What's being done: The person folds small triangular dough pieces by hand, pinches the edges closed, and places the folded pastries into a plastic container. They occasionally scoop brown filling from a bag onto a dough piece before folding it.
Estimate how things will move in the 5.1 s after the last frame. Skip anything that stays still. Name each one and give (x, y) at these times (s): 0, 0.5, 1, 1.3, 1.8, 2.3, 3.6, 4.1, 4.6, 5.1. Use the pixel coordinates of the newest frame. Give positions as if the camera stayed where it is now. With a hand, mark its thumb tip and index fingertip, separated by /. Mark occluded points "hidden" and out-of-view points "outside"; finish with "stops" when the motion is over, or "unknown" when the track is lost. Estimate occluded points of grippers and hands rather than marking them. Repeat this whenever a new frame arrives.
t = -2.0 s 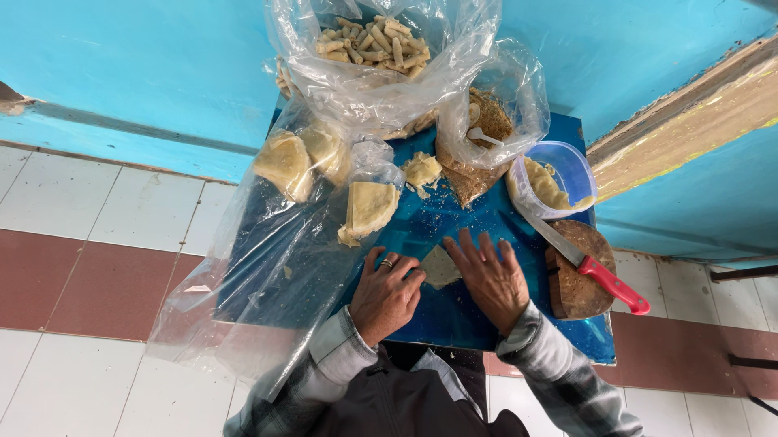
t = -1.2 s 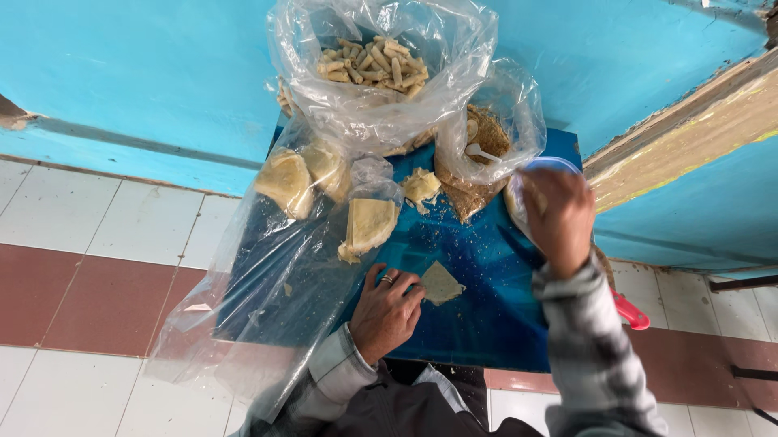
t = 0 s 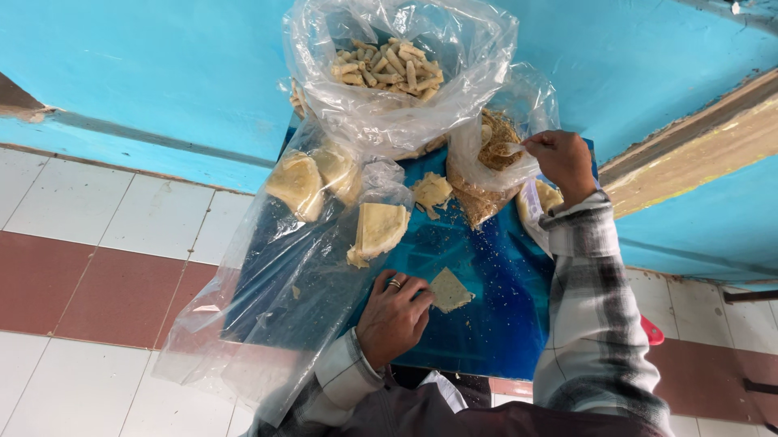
small thin dough wrapper: (449, 290) (449, 290) (446, 285) (444, 284) (444, 284) (450, 287) (442, 289) (442, 289) (440, 285) (438, 279)
small translucent plastic spoon: (514, 148) (527, 151) (460, 276) (458, 285) (461, 289) (471, 292) (499, 155) stops
left hand: (427, 308)/(431, 301) (421, 300)/(425, 296) (431, 293)/(430, 271) (437, 291)/(432, 266) (434, 296)/(430, 279) (444, 297)/(441, 288) (424, 295)/(416, 291) (427, 296)/(422, 288) (426, 307)/(435, 297) (428, 283)/(428, 276)
right hand: (527, 143)/(526, 139) (538, 145)/(535, 142) (474, 277)/(471, 270) (467, 286)/(462, 277) (473, 292)/(468, 281) (488, 294)/(485, 286) (458, 293)/(464, 287) (455, 295)/(461, 290) (444, 313)/(446, 292) (438, 289)/(441, 277)

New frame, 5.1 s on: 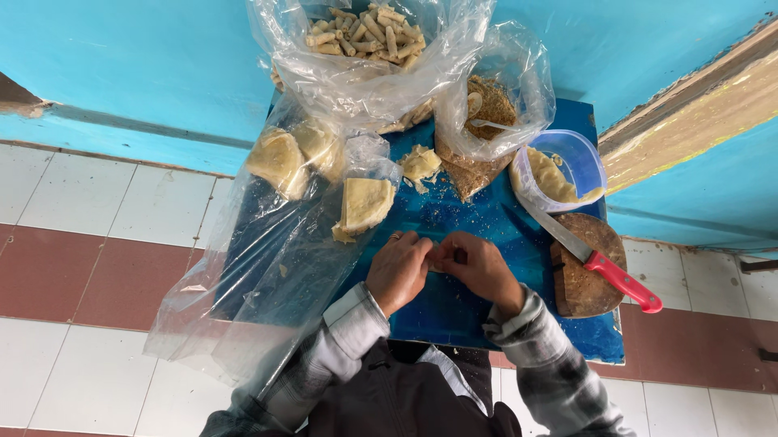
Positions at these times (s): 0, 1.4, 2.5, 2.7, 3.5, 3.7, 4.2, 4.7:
small thin dough wrapper: (434, 255) (435, 248) (579, 75) hidden hidden hidden hidden hidden
small thin dough wrapper: hidden hidden hidden hidden (390, 176) (422, 162) (445, 254) (447, 260)
left hand: (426, 260)/(426, 253) (427, 249)/(428, 252) (457, 252)/(444, 255) (454, 256)/(442, 255) (437, 241)/(431, 239) (408, 224)/(406, 206) (427, 262)/(431, 250) (426, 284)/(426, 279)
right hand: (436, 266)/(440, 254) (444, 257)/(443, 248) (558, 74)/(585, 29) (409, 138)/(409, 133) (402, 174)/(401, 172) (440, 157)/(435, 155) (444, 279)/(438, 262) (573, 154)/(573, 148)

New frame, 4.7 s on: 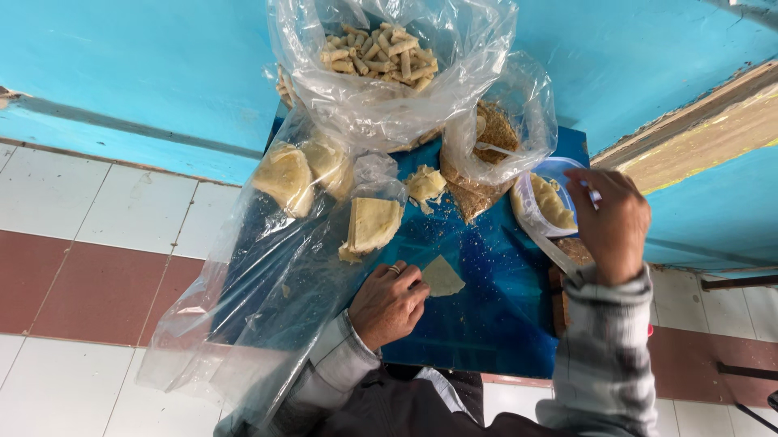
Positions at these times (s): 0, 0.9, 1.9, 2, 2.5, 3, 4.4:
small translucent plastic spoon: (494, 148) (491, 143) (448, 270) (449, 271) (450, 275) (455, 281) (369, 65)
left hand: (419, 301)/(420, 295) (422, 301)/(422, 294) (425, 275)/(425, 251) (425, 281)/(427, 248) (425, 278)/(425, 251) (418, 285)/(422, 261) (418, 282)/(415, 272)
right hand: (567, 179)/(568, 173) (493, 147)/(488, 149) (465, 271)/(462, 265) (462, 273)/(460, 266) (464, 281)/(455, 269) (473, 289)/(462, 274) (451, 275)/(457, 271)

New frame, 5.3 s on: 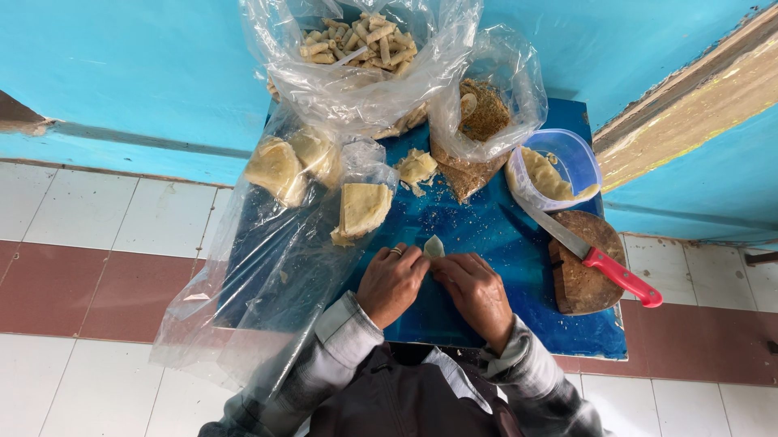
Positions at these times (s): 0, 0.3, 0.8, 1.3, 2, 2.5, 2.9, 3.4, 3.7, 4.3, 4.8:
small thin dough wrapper: (433, 251) (428, 252) (436, 249) (436, 246) (443, 249) (446, 249) (446, 252) (444, 247) (439, 245) (442, 239) (441, 232)
left hand: (423, 267)/(421, 266) (425, 256)/(420, 252) (430, 269)/(426, 258) (430, 250)/(422, 251) (431, 254)/(432, 252) (433, 254)/(436, 248) (431, 255)/(435, 246) (432, 251)/(432, 249) (434, 248)/(429, 243) (430, 243)/(436, 233) (438, 230)/(436, 230)
right hand: (441, 278)/(437, 262) (433, 258)/(438, 248) (439, 261)/(438, 252) (438, 262)/(439, 254) (533, 202)/(544, 195) (518, 207)/(520, 190) (474, 251)/(443, 236) (456, 250)/(455, 236) (444, 252)/(444, 244) (455, 241)/(450, 233) (445, 249)/(448, 228)

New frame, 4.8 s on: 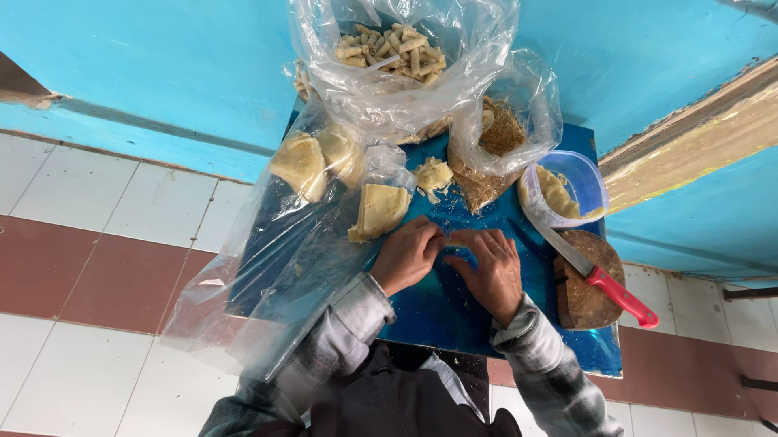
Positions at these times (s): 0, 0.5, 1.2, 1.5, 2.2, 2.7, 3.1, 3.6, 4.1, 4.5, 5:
small thin dough wrapper: (445, 242) (549, 11) hidden hidden hidden hidden hidden hidden hidden hidden hidden
small thin dough wrapper: hidden hidden hidden (393, 205) (423, 173) (445, 285) (445, 289) stops
left hand: (442, 239)/(439, 239) (473, 282)/(459, 278) (463, 282)/(437, 280) (391, 224)/(388, 215) (378, 214)/(367, 208) (428, 284)/(432, 276) (424, 301)/(420, 302) (427, 302)/(424, 300) (427, 305)/(425, 302) (428, 307)/(426, 303) (430, 311)/(426, 309)
right hand: (448, 258)/(453, 238) (551, 66)/(542, 17) (402, 217)/(399, 212) (398, 195)/(396, 188) (443, 166)/(437, 165) (464, 287)/(458, 271) (529, 222)/(544, 212) (536, 225)/(561, 212) (514, 249)/(514, 233) (486, 302)/(455, 277) (482, 303)/(461, 278)

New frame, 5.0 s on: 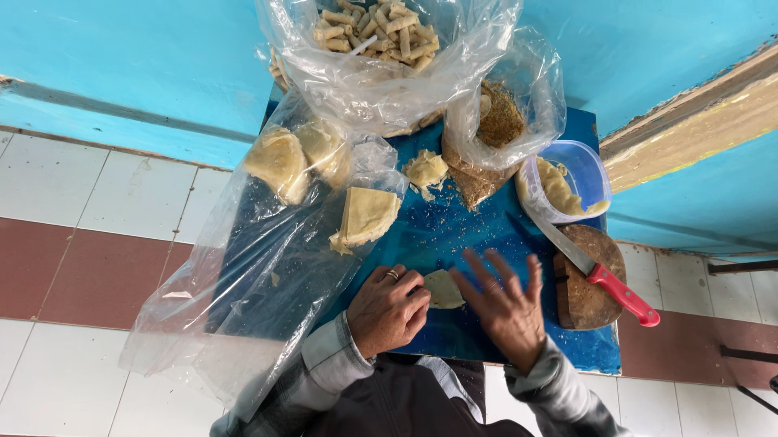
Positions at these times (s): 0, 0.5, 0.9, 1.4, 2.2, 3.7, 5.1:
small translucent plastic spoon: (484, 104) (484, 104) (484, 104) (489, 119) hidden (493, 130) (450, 296)
left hand: (425, 306)/(421, 304) (423, 306)/(422, 307) (429, 311)/(425, 307) (427, 311)/(424, 309) (425, 303)/(421, 302) (423, 300)/(421, 299) (421, 294)/(422, 271)
right hand: (478, 296)/(456, 271) (495, 127)/(499, 131) (498, 99)/(494, 103) (500, 101)/(492, 99) (509, 113)/(527, 126) (515, 118)/(517, 115) (490, 312)/(477, 293)

